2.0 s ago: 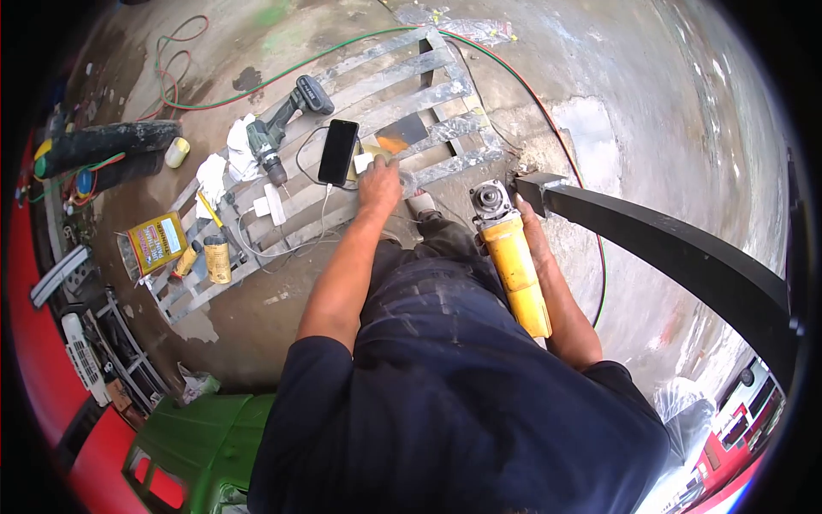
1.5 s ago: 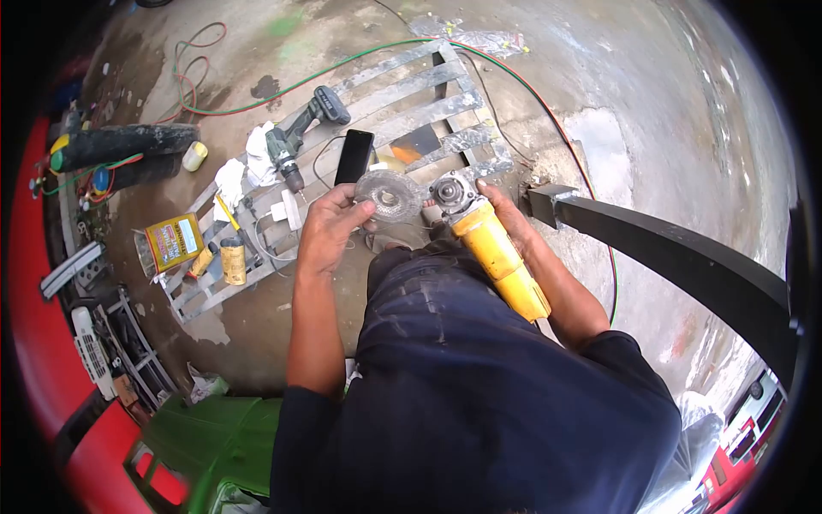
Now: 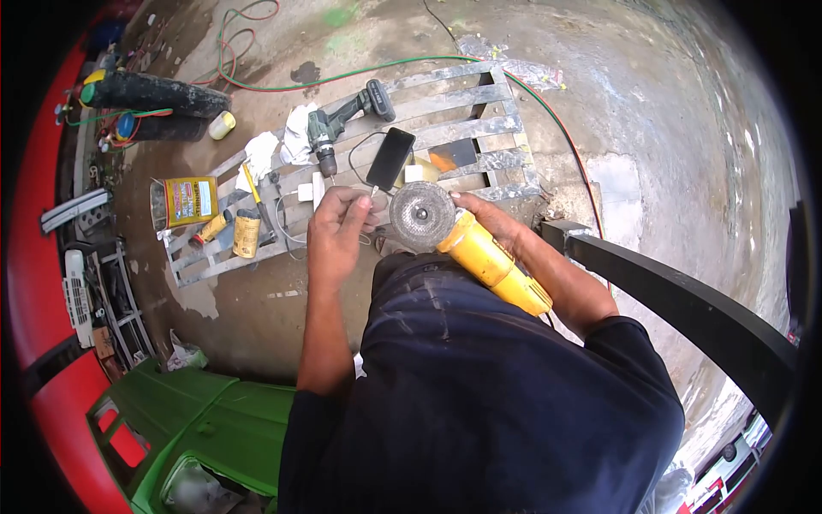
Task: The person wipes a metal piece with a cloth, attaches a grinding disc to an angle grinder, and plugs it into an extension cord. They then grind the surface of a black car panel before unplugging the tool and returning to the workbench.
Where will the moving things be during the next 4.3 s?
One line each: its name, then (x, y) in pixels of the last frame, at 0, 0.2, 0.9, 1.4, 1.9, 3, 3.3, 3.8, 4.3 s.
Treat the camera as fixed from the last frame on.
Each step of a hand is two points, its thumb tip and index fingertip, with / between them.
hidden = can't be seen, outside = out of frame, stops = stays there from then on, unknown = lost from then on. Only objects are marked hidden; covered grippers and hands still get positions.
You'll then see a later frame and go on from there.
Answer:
left hand: (370, 201)/(373, 190) (407, 227)/(404, 207) (406, 227)/(407, 211) (418, 236)/(420, 222) (408, 238)/(410, 220) (427, 248)/(406, 203) (425, 262)/(440, 222) (432, 262)/(426, 212) (428, 266)/(426, 222)
right hand: (450, 191)/(427, 208) (446, 196)/(424, 210) (440, 198)/(422, 211) (444, 197)/(424, 210) (437, 199)/(419, 212) (445, 208)/(426, 225) (443, 210)/(425, 228) stops

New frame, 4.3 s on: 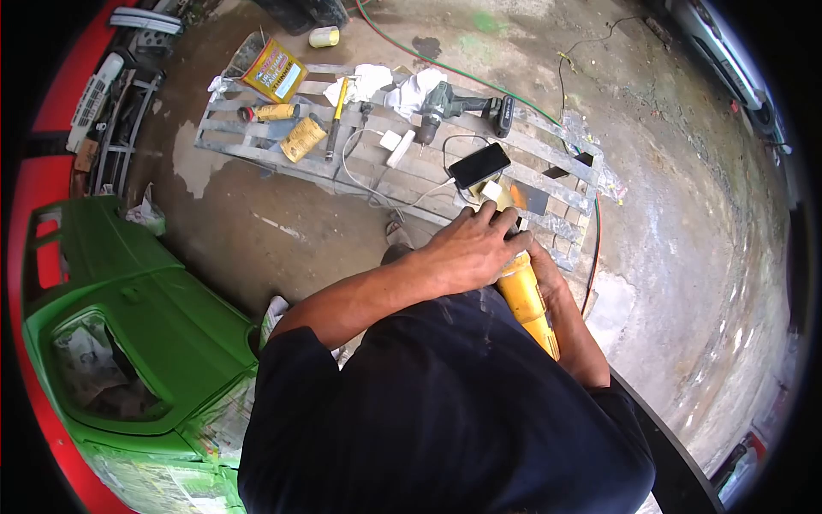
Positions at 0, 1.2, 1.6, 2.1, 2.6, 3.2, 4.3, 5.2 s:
yellow angle grinder: (521, 290) (415, 345) (410, 371) (416, 380) (405, 377) (406, 372) (424, 387) (429, 371)
grey grinding disc: (514, 231) (425, 304) (420, 329) (427, 340) (420, 335) (418, 330) (438, 348) (470, 336)
white phone charger with cable: (390, 140) (390, 140) (390, 140) (399, 147) (400, 148) (401, 134) hidden (459, 141)
black grinder plug and cord: (366, 109) (366, 109) (366, 109) (366, 109) (366, 109) (366, 109) (366, 109) (374, 148)
left hand: (501, 267)/(524, 232) (350, 141)/(352, 127) (377, 144)/(395, 131) (394, 152)/(406, 135) (396, 157)/(405, 136) (400, 151)/(403, 131) (470, 150)/(465, 130) (369, 149)/(366, 147)
right hand: (519, 232)/(496, 235) (413, 340)/(423, 328) (406, 363)/(417, 350) (416, 372)/(427, 360) (407, 367)/(418, 355) (406, 363)/(420, 350) (425, 379)/(433, 366) (436, 376)/(438, 351)

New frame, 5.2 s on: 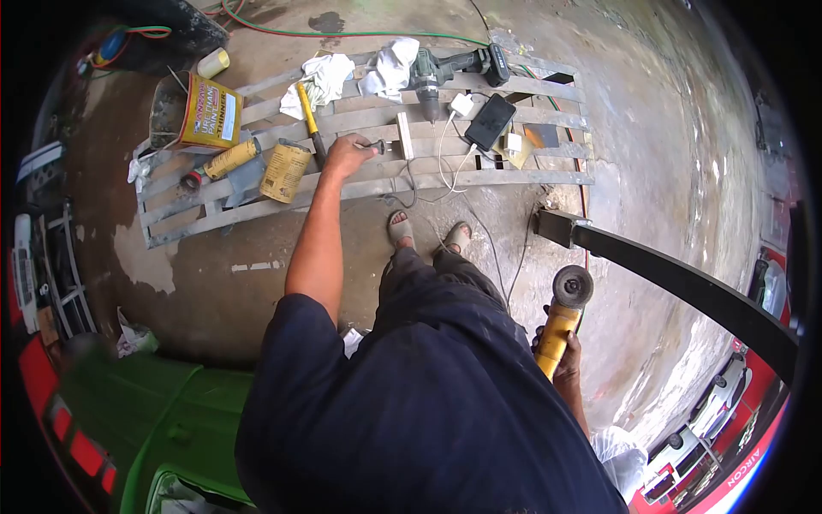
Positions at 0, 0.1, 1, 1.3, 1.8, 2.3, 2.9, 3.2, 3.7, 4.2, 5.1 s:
yellow angle grinder: (556, 332) (551, 327) (557, 326) (558, 327) (561, 327) (572, 329) (610, 382) (620, 411) (613, 476) (583, 512) outside
grey grinding disc: (573, 285) (562, 283) (564, 281) (565, 280) (566, 279) (586, 282) (648, 355) (657, 399) (638, 492) outside outside
white extension cord power strip: (405, 135) (405, 135) (375, 137) (380, 147) (384, 153) (384, 146) (399, 182) (499, 282) (617, 349) (656, 378) hidden
black grinder plug and cord: (378, 146) (381, 147) (369, 153) (366, 159) (377, 165) (383, 166) (388, 189) (485, 285) (613, 351) (654, 383) (640, 400)
left hand: (375, 150)/(366, 148) (377, 149)/(369, 150) (382, 154)/(361, 159) (363, 149)/(375, 162) (374, 150)/(380, 167) (376, 148)/(383, 150) (377, 186)/(385, 198) (474, 289)/(470, 290) (611, 352)/(602, 350) (655, 381)/(650, 380) (646, 405)/(642, 399)

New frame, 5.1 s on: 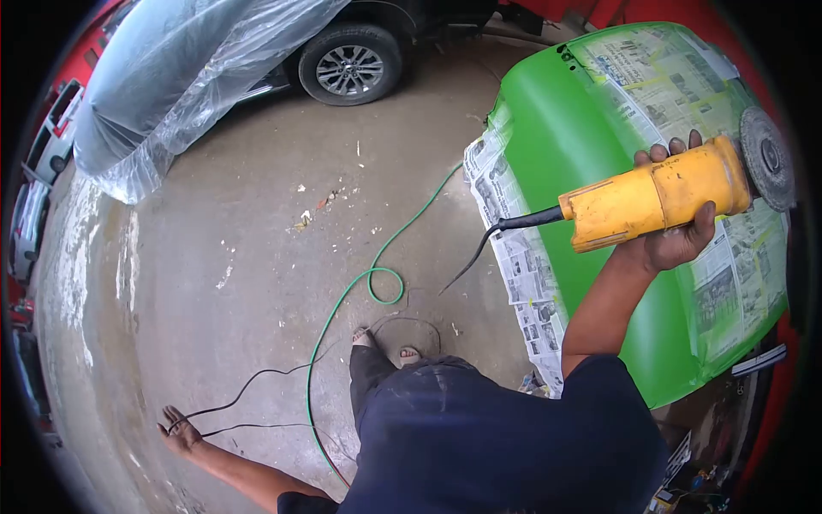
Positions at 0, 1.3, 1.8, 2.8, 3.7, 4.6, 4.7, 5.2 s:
yellow angle grinder: (658, 195) outside outside (583, 3) (592, 6) outside outside outside
grey grinding disc: (768, 157) outside hidden hidden hidden outside outside outside
white extension cord power strip: hidden (268, 97) (375, 54) hidden (476, 55) hidden hidden hidden
black grinder plug and cord: (173, 425) (273, 90) (375, 45) (450, 60) (476, 54) hidden hidden hidden
left hand: (155, 426)/(163, 418) (266, 86)/(269, 90) (373, 46)/(372, 47) (445, 62)/(445, 64) (490, 53)/(482, 57) (561, 6)/outside (562, 6)/outside outside
right hand: (715, 218)/(691, 138) outside outside outside (595, 0)/outside outside outside outside

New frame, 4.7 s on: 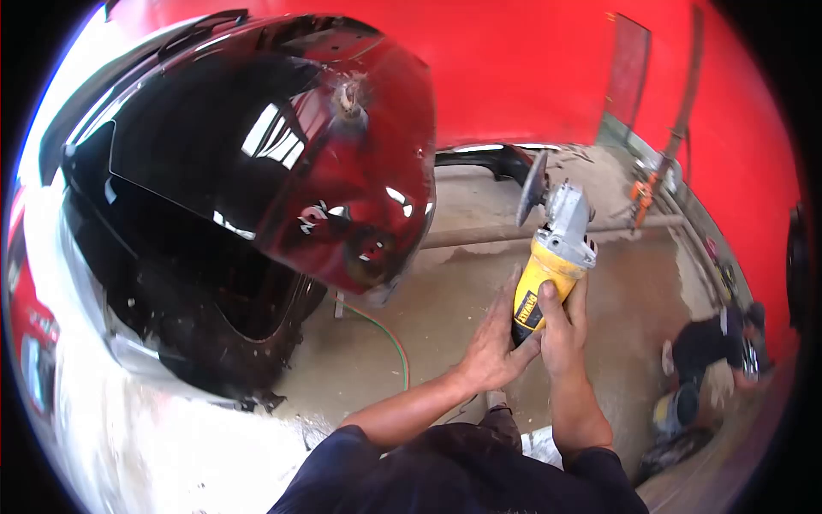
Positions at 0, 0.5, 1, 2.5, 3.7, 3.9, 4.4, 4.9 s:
yellow angle grinder: (550, 270) (516, 137) (490, 141) (472, 128) stops
grey grinding disc: (532, 188) (459, 85) (427, 92) (404, 101) (400, 107) stops
left hand: (544, 337)/(515, 266) (546, 145)/(511, 136) (527, 152)/(482, 142) (505, 132)/(464, 127) (511, 136)/(465, 130) (513, 140)/(465, 132) stops
right hand: (547, 281)/(562, 247) (553, 213)/(552, 155) (539, 213)/(521, 153) unknown

